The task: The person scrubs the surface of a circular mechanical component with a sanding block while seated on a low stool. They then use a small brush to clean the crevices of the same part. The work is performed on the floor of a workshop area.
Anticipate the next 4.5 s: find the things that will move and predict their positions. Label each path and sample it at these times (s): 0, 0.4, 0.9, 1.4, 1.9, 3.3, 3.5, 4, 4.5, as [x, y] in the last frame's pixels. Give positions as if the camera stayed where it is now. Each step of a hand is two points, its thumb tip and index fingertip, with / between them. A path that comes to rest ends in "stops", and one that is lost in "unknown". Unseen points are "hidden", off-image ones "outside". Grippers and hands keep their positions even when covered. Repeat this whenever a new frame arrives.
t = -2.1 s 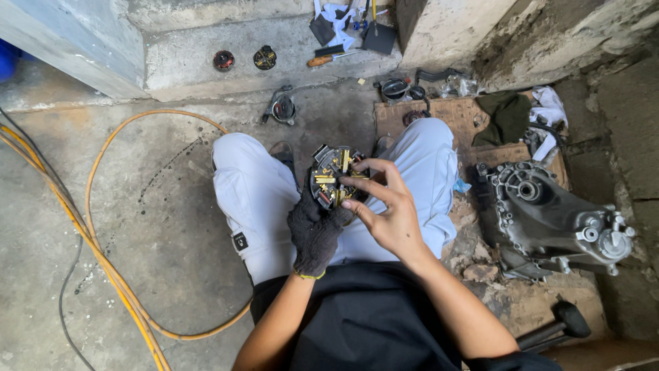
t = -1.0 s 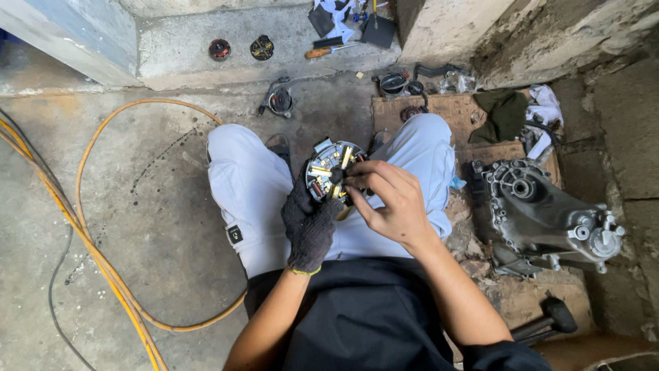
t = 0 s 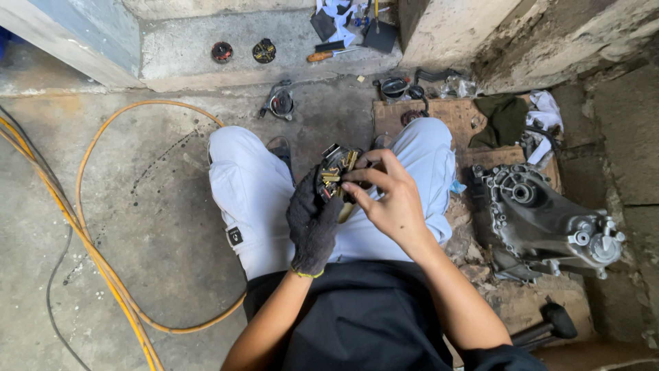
round motor brush holder with brass guides: [339, 175] [341, 175] [341, 172] [352, 178] [357, 185] [359, 178] [358, 183] [358, 186] [360, 203]
left hand: [341, 196]/[331, 174] [336, 195]/[329, 185] [334, 192]/[331, 184] [339, 191]/[331, 162] [335, 188]/[332, 164] [335, 187]/[340, 161] [325, 178]/[339, 170] [334, 189]/[344, 180] [341, 190]/[347, 190]
right hand: [344, 189]/[347, 175] [345, 180]/[349, 168] [390, 170]/[383, 160] [361, 197]/[358, 180] [361, 197]/[364, 185] [387, 177]/[387, 188] [386, 181]/[392, 191] [381, 177]/[385, 162] [366, 200]/[362, 186]

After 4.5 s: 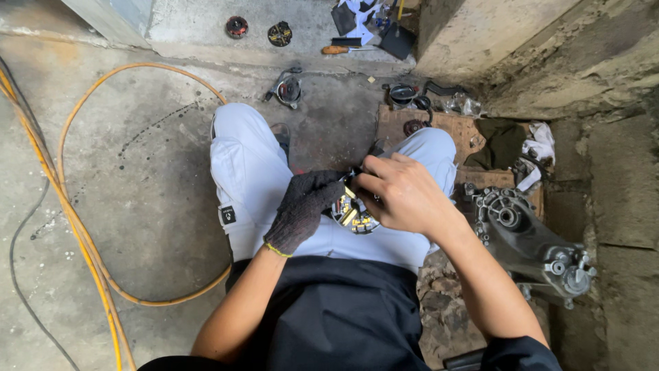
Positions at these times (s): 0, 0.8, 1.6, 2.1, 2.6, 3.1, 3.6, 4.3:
round motor brush holder with brass guides: [356, 203] [352, 185] [352, 193] [352, 192] [352, 192] [351, 192] [353, 192] [358, 187]
left hand: [339, 187]/[344, 188] [328, 184]/[332, 176] [329, 191]/[333, 187] [326, 190]/[330, 188] [327, 192]/[331, 189] [326, 191]/[331, 186] [327, 190]/[331, 187] [335, 195]/[339, 185]
right hand: [364, 201]/[362, 187] [407, 186]/[401, 175] [364, 201]/[367, 193] [363, 205]/[366, 200] [366, 202]/[367, 198] [365, 203]/[366, 201] [363, 201]/[365, 197] [364, 194]/[369, 186]

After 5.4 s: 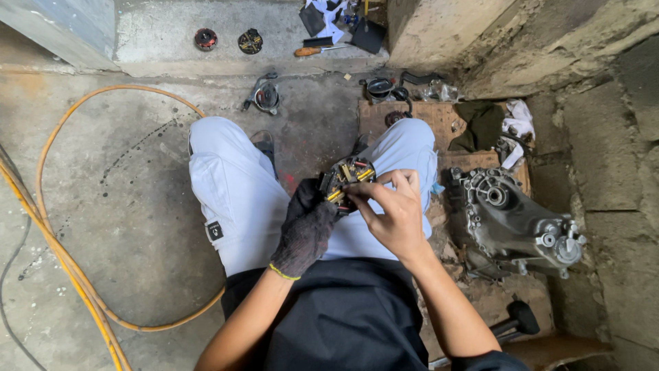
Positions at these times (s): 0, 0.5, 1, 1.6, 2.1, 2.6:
left hand: [330, 202]/[328, 188] [318, 196]/[321, 181] [333, 204]/[323, 196] [331, 214]/[322, 196] [330, 215]/[320, 200] [313, 202]/[316, 188]

